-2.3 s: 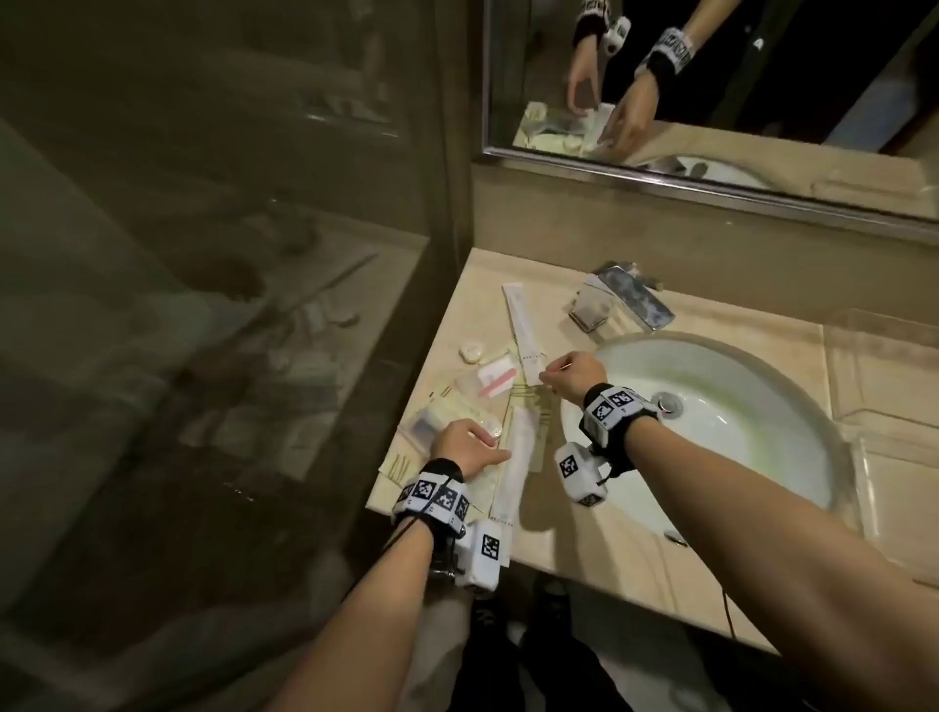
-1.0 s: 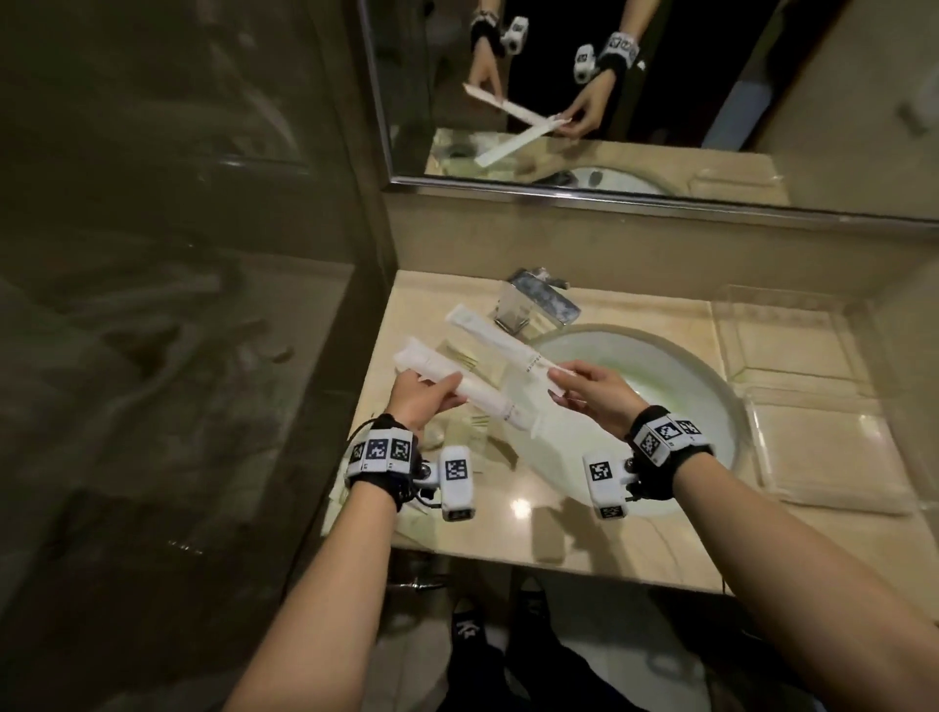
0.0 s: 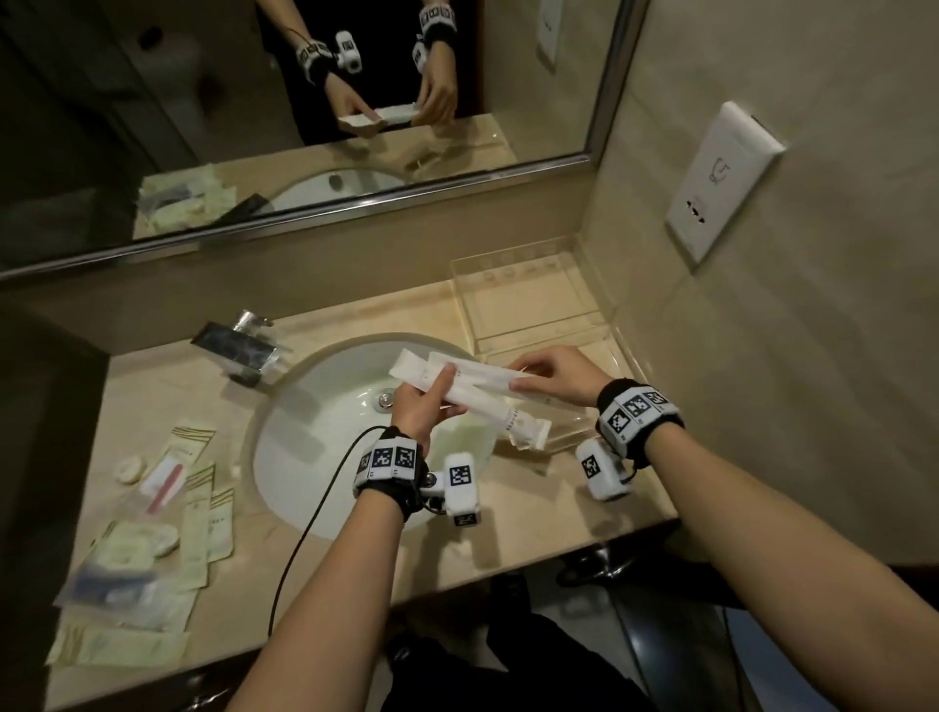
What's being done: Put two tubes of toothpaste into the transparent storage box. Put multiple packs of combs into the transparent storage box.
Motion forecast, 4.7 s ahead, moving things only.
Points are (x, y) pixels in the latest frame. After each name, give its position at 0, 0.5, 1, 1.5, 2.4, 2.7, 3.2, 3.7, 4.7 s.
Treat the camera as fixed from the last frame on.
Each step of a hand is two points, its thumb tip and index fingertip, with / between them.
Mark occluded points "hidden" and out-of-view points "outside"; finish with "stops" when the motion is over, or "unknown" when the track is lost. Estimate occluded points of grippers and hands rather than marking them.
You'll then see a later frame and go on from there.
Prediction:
long white toothpaste packet: (481, 374) (547, 408) (556, 421) (556, 421) hidden hidden hidden hidden hidden
long white toothpaste packet: (469, 398) (446, 408) (470, 380) (531, 385) (569, 418) (571, 418) (558, 419) stops
long pale yellow comb pack: (120, 646) (120, 646) (120, 646) (120, 646) (120, 646) (120, 646) (120, 646) (120, 646) (102, 664)
left hand: (452, 368)/(455, 373) (425, 383)/(430, 392) (451, 372)/(454, 377) (512, 379)/(505, 381) (528, 431)/(538, 411) (534, 430)/(539, 410) (501, 400)/(495, 389) (272, 499)/(271, 495) (110, 604)/(79, 620)
right hand: (511, 384)/(507, 376) (581, 395)/(565, 395) (577, 389)/(561, 392) (560, 392)/(553, 381) (600, 402)/(598, 391) (608, 402)/(601, 393) (560, 362)/(559, 358) (324, 425)/(325, 420) (142, 549)/(145, 526)

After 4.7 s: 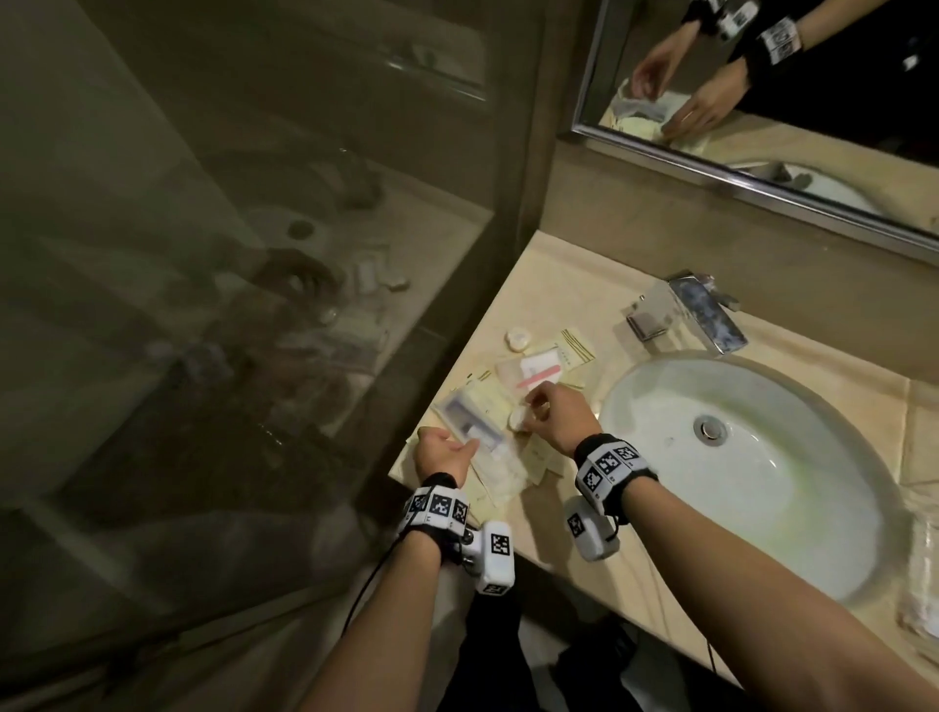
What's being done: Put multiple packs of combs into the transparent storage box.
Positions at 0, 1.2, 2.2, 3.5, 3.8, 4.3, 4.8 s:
long pale yellow comb pack: (534, 458) (563, 427) outside outside outside outside outside
long pale yellow comb pack: (414, 464) (435, 454) (812, 477) outside outside outside outside
left hand: (479, 445)/(453, 437) (446, 451)/(430, 447) (836, 482)/(832, 444) outside outside outside outside
right hand: (521, 423)/(528, 404) (565, 401)/(587, 384) outside outside outside outside outside

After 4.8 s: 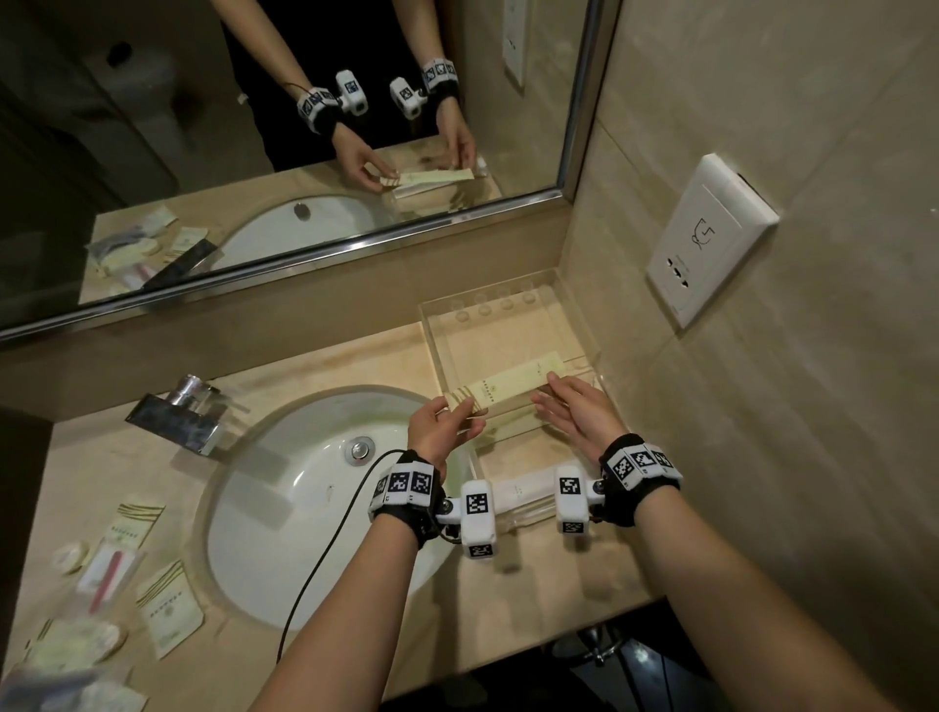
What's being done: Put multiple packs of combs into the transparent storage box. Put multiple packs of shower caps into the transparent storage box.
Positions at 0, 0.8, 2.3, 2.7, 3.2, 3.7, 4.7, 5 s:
long pale yellow comb pack: (516, 426) (528, 415) (535, 408) hidden hidden hidden hidden hidden
long pale yellow comb pack: (506, 385) (485, 404) (526, 422) (528, 422) (530, 428) (536, 418) (522, 414) (522, 414)
left hand: (471, 402)/(463, 401) (462, 372)/(450, 369) (490, 439)/(475, 426) (479, 440)/(476, 425) (479, 448)/(484, 429) (479, 443)/(489, 414) (245, 528)/(241, 527) (92, 652)/(87, 652)
right hand: (548, 377)/(544, 384) (534, 420)/(521, 405) (544, 418)/(568, 414) (548, 415)/(570, 402) (558, 420)/(564, 417) (566, 408)/(574, 401) (323, 453)/(325, 453) (164, 557)/(156, 562)

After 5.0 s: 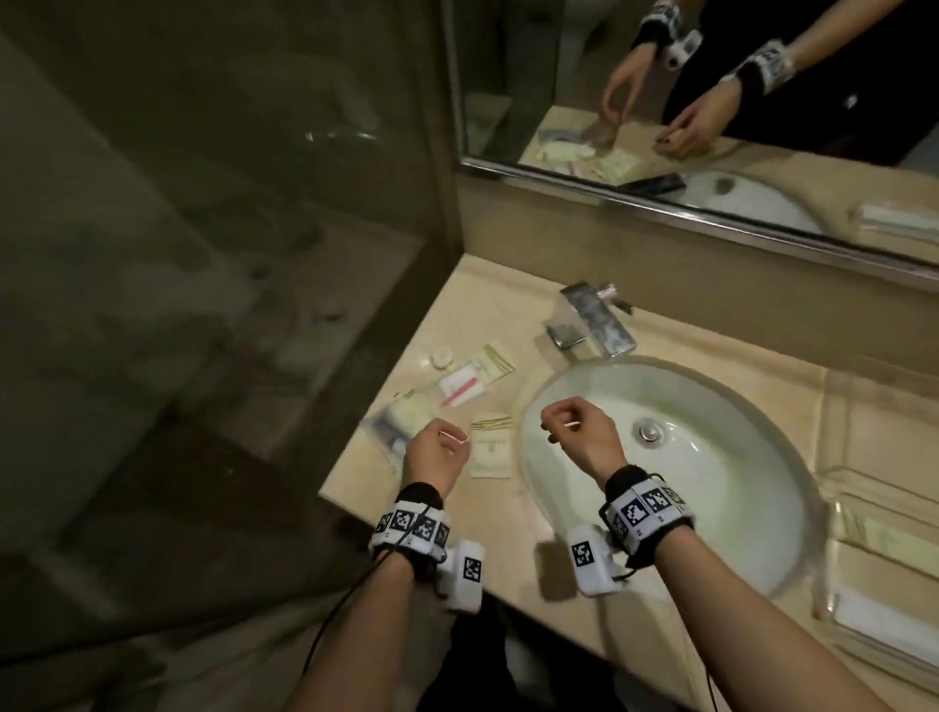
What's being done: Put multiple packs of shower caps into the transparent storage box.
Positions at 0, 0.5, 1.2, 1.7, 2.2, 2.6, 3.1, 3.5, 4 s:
pale yellow shower cap pack: (490, 446) (485, 446) (471, 447) (476, 466) (501, 457) (588, 434) (846, 508) outside (913, 583)
pale yellow shower cap pack: (425, 488) (425, 488) (425, 488) (428, 488) (388, 473) (521, 438) (778, 496) (849, 526) (834, 519)
frosted care kit with dark razor: (392, 437) (403, 445) (412, 448) stops
left hand: (466, 445)/(463, 442) (408, 456)/(373, 448) (418, 484)/(382, 435) (392, 475)/(384, 455) (367, 444)/(372, 440) (509, 401)/(508, 396) (787, 483)/(778, 458) (834, 521)/(824, 487) (816, 508)/(793, 481)
right hand: (550, 420)/(545, 420) (469, 450)/(495, 409) (457, 437)/(473, 420) (464, 457)/(479, 442) (494, 439)/(507, 425) (621, 414)/(608, 404) (877, 536)/(879, 521) outside (895, 585)/(933, 576)

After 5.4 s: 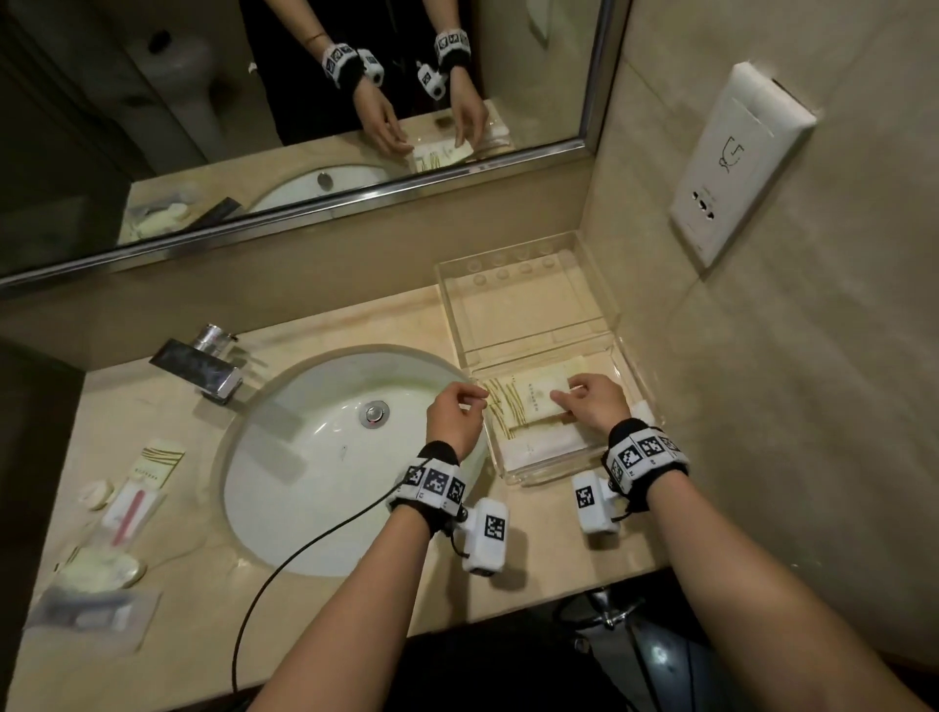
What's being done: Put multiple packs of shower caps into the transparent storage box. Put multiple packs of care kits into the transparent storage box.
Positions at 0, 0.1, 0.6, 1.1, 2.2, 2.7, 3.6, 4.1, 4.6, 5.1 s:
pale yellow shower cap pack: (528, 399) (530, 402) (525, 410) (525, 410) (502, 405) stops
frosted care kit with dark razor: (92, 617) (92, 617) (92, 617) (92, 617) (92, 617) (79, 610) (72, 621) (82, 541) (306, 423) (459, 364)
frosted care kit with pink nail file: (128, 514) (128, 514) (128, 514) (128, 514) (128, 514) (128, 514) (118, 525) (140, 467) (371, 415) (549, 436)
left hand: (476, 400)/(485, 393) (482, 405)/(496, 400) (490, 433)/(515, 413) (493, 424)/(512, 409) (78, 607)/(62, 609) (70, 622)/(33, 640) (34, 634)/(28, 633) (62, 541)/(61, 527) (297, 423)/(301, 411) (451, 362)/(454, 350)
right hand: (552, 392)/(569, 384) (546, 404)/(562, 393) (534, 407)/(564, 395) (542, 397)/(565, 392) (146, 496)/(159, 489) (108, 586)/(98, 565) (112, 523)/(105, 516) (102, 470)/(124, 450) (360, 392)/(370, 393) (534, 403)/(530, 400)

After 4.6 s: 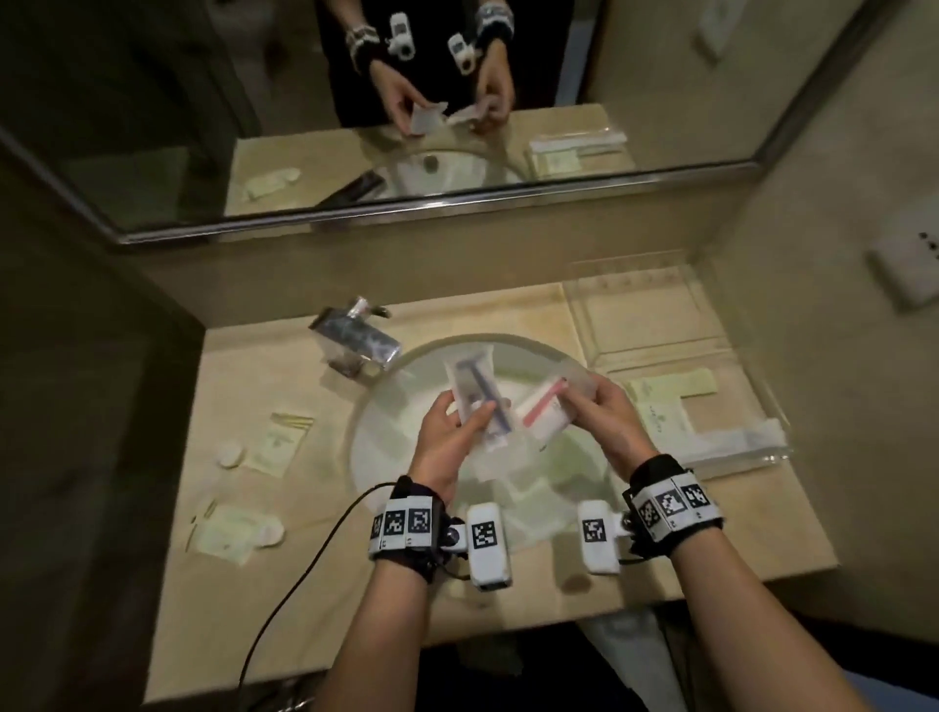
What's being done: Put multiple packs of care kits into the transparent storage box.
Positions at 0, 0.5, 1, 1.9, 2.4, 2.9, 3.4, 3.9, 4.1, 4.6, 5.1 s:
frosted care kit with dark razor: (486, 407) (631, 367) (690, 392) (726, 405) (731, 412) (745, 413) (728, 412) (710, 411) stops
frosted care kit with pink nail file: (547, 407) (711, 444) (750, 466) (765, 462) (787, 471) (798, 454) (744, 401) (730, 412) stops
left hand: (494, 407)/(485, 395) (641, 364)/(635, 352) (683, 385)/(676, 390) (712, 395)/(699, 394) (721, 405)/(712, 388) (741, 398)/(734, 388) (731, 401)/(723, 397) (664, 386)/(670, 385) (675, 399)/(675, 396) (677, 401)/(681, 398) (668, 427)/(672, 411)
right hand: (555, 384)/(555, 385) (710, 413)/(696, 408) (736, 404)/(736, 420) (759, 407)/(756, 418) (779, 415)/(774, 422) (798, 404)/(791, 407) (769, 381)/(765, 384) (755, 417)/(755, 424) (738, 420)/(750, 428) (750, 416)/(770, 412) (720, 417)/(729, 401)

